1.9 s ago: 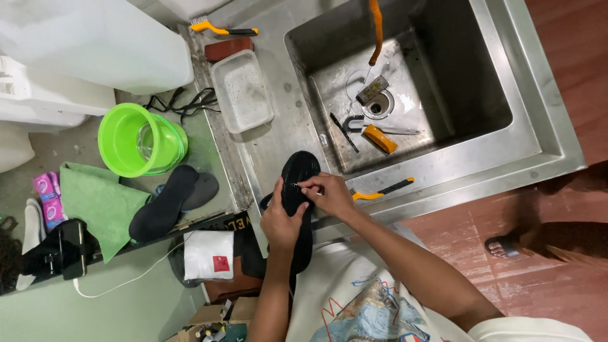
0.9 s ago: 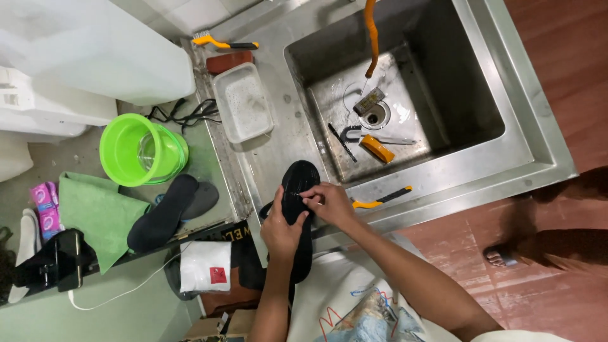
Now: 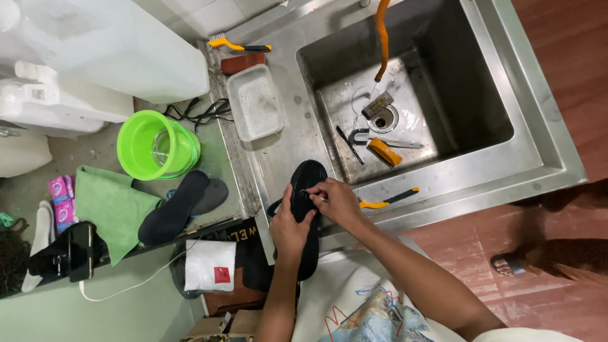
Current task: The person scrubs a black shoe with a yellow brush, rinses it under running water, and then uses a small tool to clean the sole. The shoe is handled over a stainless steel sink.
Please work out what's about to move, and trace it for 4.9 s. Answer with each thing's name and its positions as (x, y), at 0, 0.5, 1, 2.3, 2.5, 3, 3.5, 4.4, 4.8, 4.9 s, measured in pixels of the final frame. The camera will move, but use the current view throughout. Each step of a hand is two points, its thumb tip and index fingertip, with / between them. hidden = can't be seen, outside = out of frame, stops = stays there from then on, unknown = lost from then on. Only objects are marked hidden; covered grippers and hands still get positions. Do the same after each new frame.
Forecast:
small thin metal pick: (306, 191) (305, 193) (310, 188) (340, 166) (313, 189) stops
right hand: (311, 198)/(309, 193) (309, 200)/(306, 197) (316, 191)/(310, 186) (339, 172)/(339, 164) (323, 192)/(316, 188) (314, 196)/(310, 189) (317, 191)/(311, 187) (316, 198)/(313, 193) stops

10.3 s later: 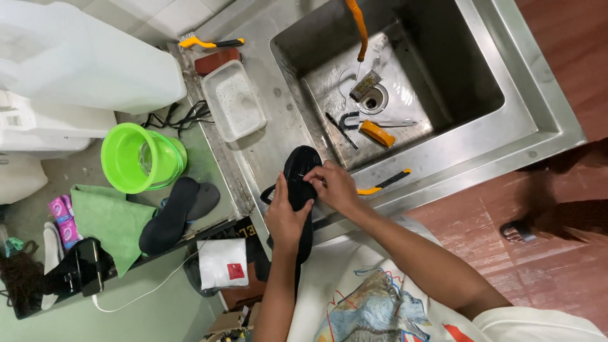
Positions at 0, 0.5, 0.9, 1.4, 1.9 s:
right hand: (312, 182)/(306, 180) (308, 179)/(309, 178) (308, 180)/(309, 179) (307, 176)/(308, 180) (315, 163)/(312, 168)

